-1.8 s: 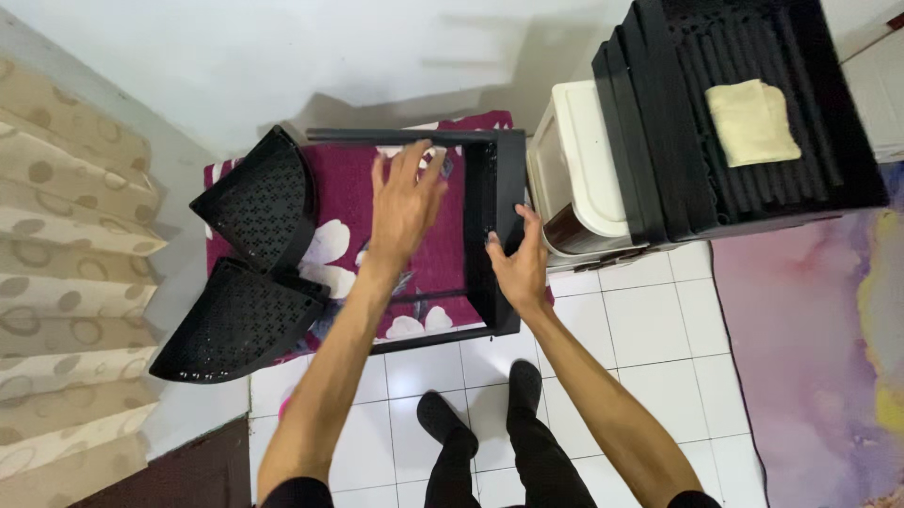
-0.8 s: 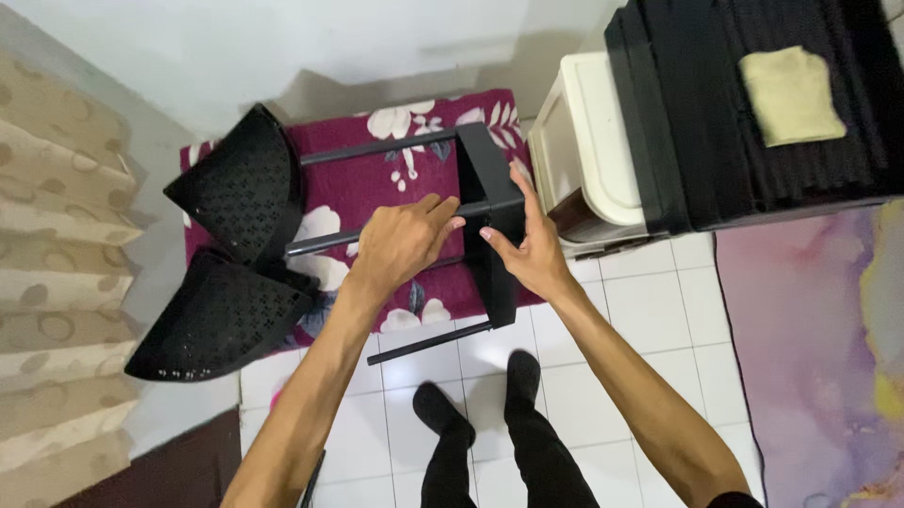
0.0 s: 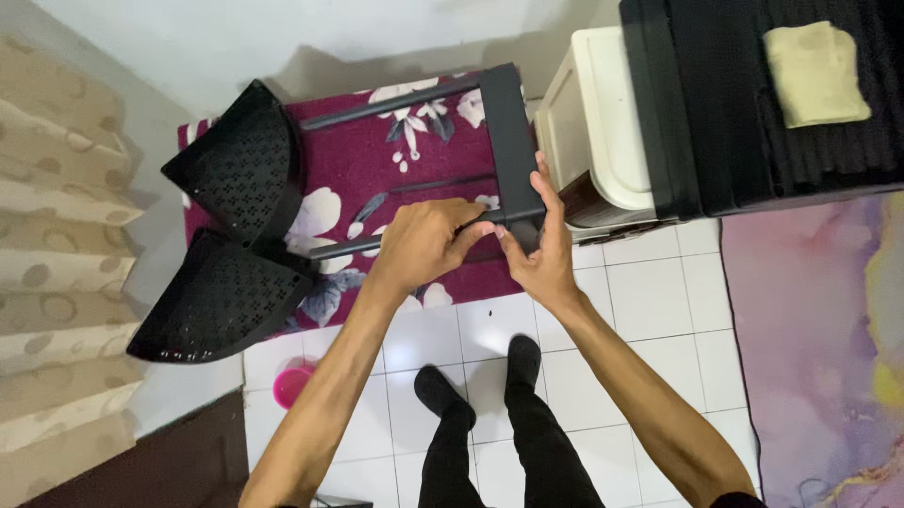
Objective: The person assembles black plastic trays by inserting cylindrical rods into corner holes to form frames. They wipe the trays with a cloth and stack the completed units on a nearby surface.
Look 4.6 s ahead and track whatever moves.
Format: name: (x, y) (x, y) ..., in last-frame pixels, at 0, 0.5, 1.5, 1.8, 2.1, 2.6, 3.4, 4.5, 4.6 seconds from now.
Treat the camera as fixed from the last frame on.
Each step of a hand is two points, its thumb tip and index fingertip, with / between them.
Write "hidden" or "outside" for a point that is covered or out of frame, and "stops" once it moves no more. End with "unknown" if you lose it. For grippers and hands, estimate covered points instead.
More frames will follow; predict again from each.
black tray with four rods attached: (508, 158) (509, 173) (510, 180) (513, 178) (512, 183) (496, 183) (452, 184) (452, 190) (449, 195)
left hand: (491, 229)/(481, 220) (487, 244)/(479, 220) (460, 254)/(442, 255) (437, 132)/(425, 97) (440, 126)/(425, 124) (454, 119)/(441, 110) (433, 244)/(418, 231) (391, 277)/(347, 245) (383, 266)/(355, 246)
right hand: (498, 231)/(531, 178) (501, 241)/(544, 191) (524, 238)/(547, 182) (494, 147)/(534, 72) (504, 151)/(518, 80) (508, 146)/(512, 90) (509, 207)/(538, 188) (481, 219)/(514, 203) (474, 226)/(505, 211)

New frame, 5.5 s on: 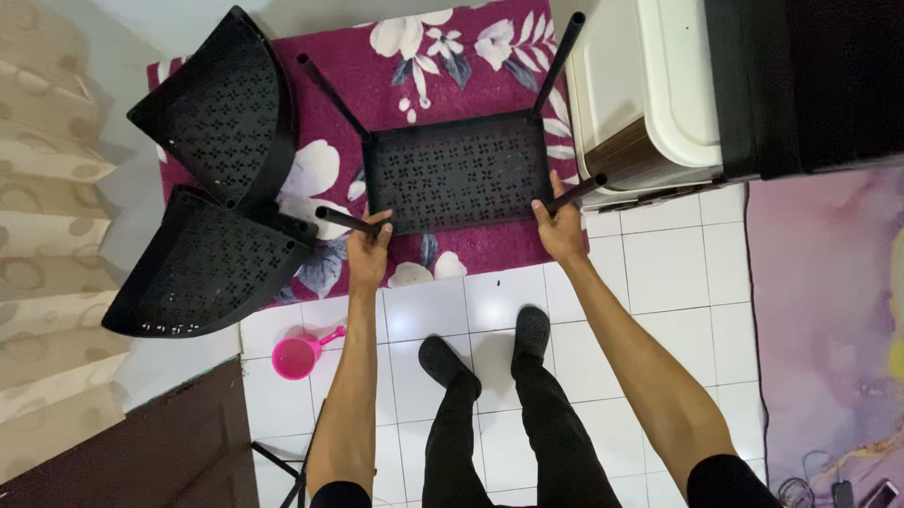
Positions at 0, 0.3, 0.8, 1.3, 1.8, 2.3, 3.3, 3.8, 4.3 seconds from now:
left hand: (390, 228)/(389, 216) (389, 226)/(388, 213) (381, 302)/(336, 265) (538, 361)/(514, 279) outside outside outside outside outside
right hand: (535, 204)/(555, 173) (528, 205)/(553, 174) (568, 265)/(602, 222) (731, 331)/(815, 251) outside outside outside outside outside

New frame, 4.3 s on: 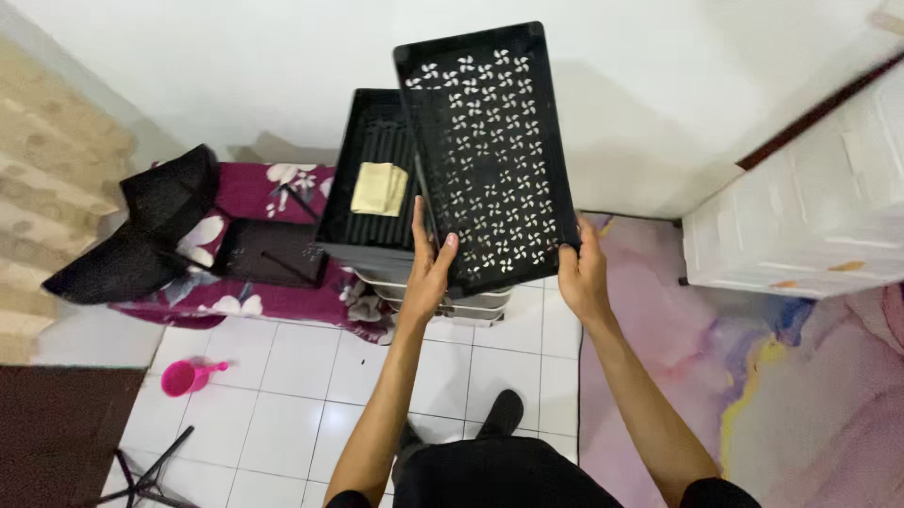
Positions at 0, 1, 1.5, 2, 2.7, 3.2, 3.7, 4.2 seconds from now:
black perforated rectangular tray: (487, 159) (208, 222) (210, 166) (222, 144) (192, 144) (155, 157) (151, 161) (152, 137)
pale yellow cloth: (379, 189) (379, 189) (376, 166) (375, 170) (260, 132) (185, 90) (126, 73) (229, 86)
left hand: (455, 230)/(415, 191) (165, 279)/(141, 226) (162, 219)/(141, 165) (175, 192)/(163, 140) (137, 189)/(135, 129) (111, 204)/(106, 144) (108, 201)/(100, 139) (111, 191)/(100, 133)
right hand: (569, 244)/(571, 210) (353, 206)/(356, 194) (370, 183)/(373, 182) (355, 207)/(358, 187) (250, 116)/(270, 102) (182, 127)/(146, 83) (121, 104)/(74, 72) (213, 118)/(204, 90)

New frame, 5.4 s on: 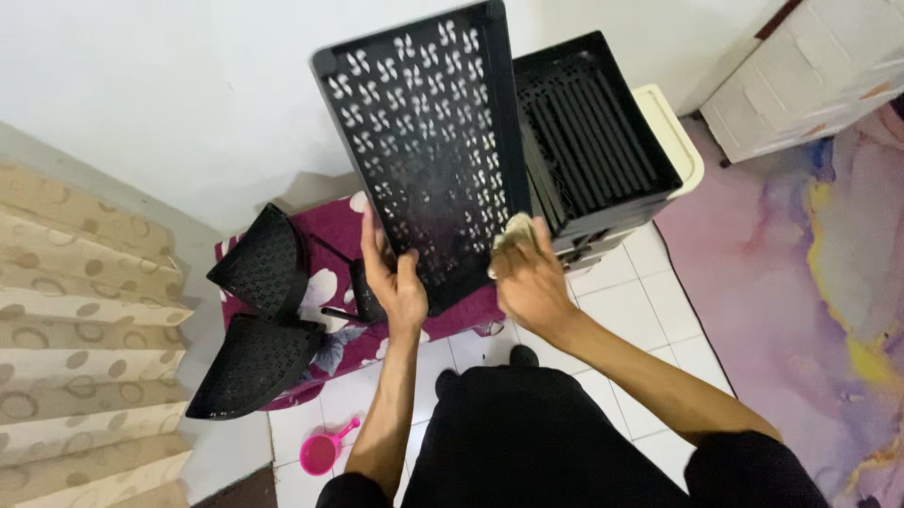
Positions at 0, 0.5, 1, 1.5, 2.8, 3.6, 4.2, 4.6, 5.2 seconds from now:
black perforated rectangular tray: (428, 155) (443, 156) (493, 202) (431, 177) (480, 174) (475, 183) (473, 156) (457, 180) (454, 197)
pale yellow cloth: (513, 237) (468, 260) (443, 123) (474, 237) (462, 203) (381, 125) (444, 262) (359, 79) (374, 130)
left hand: (409, 254)/(364, 203) (413, 233)/(378, 196) (451, 276)/(422, 224) (406, 253)/(366, 205) (458, 219)/(426, 192) (393, 157)/(408, 130) (439, 274)/(445, 234) (345, 123)/(375, 48) (392, 155)/(381, 110)
right hand: (508, 270)/(503, 254) (486, 249)/(465, 221) (447, 164)/(414, 129) (489, 271)/(453, 244) (526, 189)/(554, 142) (518, 192)/(533, 137) (525, 161)/(545, 113) (509, 188)/(523, 137) (505, 203)/(512, 152)

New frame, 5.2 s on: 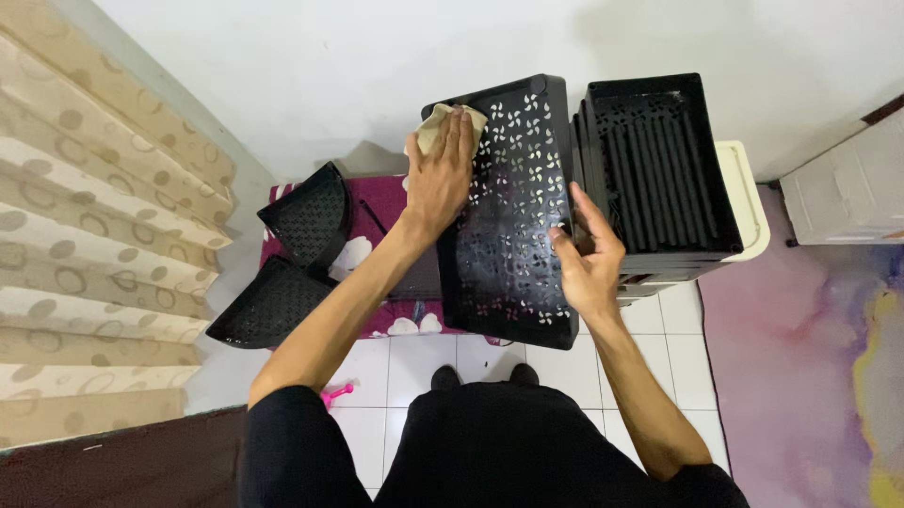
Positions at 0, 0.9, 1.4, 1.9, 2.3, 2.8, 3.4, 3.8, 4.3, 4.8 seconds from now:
black perforated rectangular tray: (506, 212) (546, 148) (496, 158) (515, 185) (492, 197) (480, 191) (538, 195) (534, 210) (549, 201) (555, 199)
pale yellow cloth: (451, 130) (471, 224) (486, 281) (378, 198) (421, 226) (430, 234) (468, 211) (486, 164) (453, 210) (546, 261)
left hand: (460, 157)/(462, 113) (476, 256)/(484, 216) (505, 310)/(511, 272) (384, 210)/(386, 194) (428, 225)/(436, 205) (471, 246)/(436, 199) (450, 213)/(449, 192) (488, 200)/(497, 149) (455, 228)/(442, 200) (580, 301)/(567, 242)
right hand: (553, 231)/(574, 185) (588, 188)/(628, 144) (557, 182)/(586, 145) (562, 203)/(582, 171) (549, 199)/(561, 172) (535, 198)/(561, 163) (559, 206)/(571, 175) (583, 222)/(622, 155) (597, 216)/(639, 154) (613, 209)/(638, 154)

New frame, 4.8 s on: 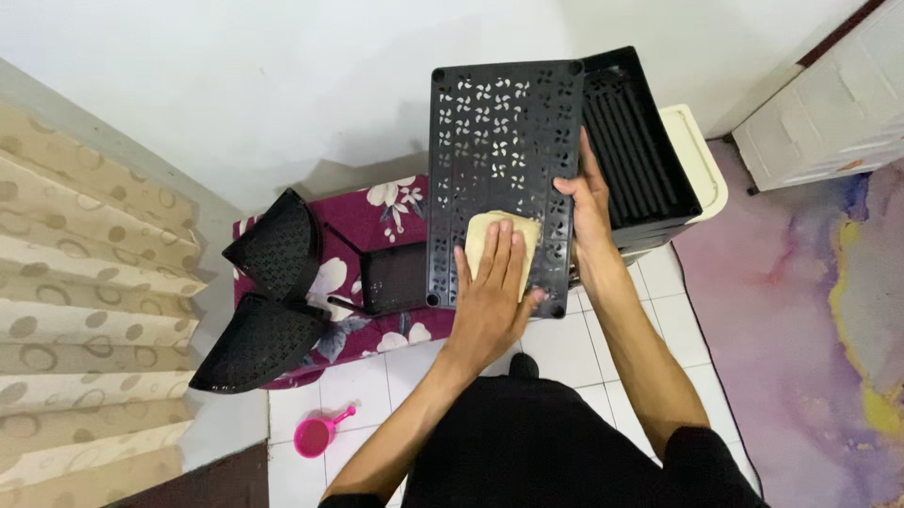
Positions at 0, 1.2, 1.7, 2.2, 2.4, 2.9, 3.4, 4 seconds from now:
black perforated rectangular tray: (503, 186) (447, 185) (480, 219) (435, 166) (424, 148) (443, 147) (492, 177) (458, 178)
pale yellow cloth: (501, 250) (503, 250) (470, 122) (525, 191) (525, 234) (584, 208) (597, 162) (607, 169)
left hand: (541, 284)/(518, 227) (428, 234)/(384, 207) (445, 250)/(411, 218) (414, 217)/(378, 191) (400, 195)/(362, 175) (414, 187)/(385, 168) (451, 208)/(428, 183) (419, 213)/(394, 198)
right hand: (559, 186)/(575, 129) (518, 245)/(531, 238) (501, 142)/(463, 126) (532, 226)/(516, 191) (533, 261)/(514, 233) (599, 224)/(596, 189) (606, 185)/(585, 162) (541, 284)/(553, 239)

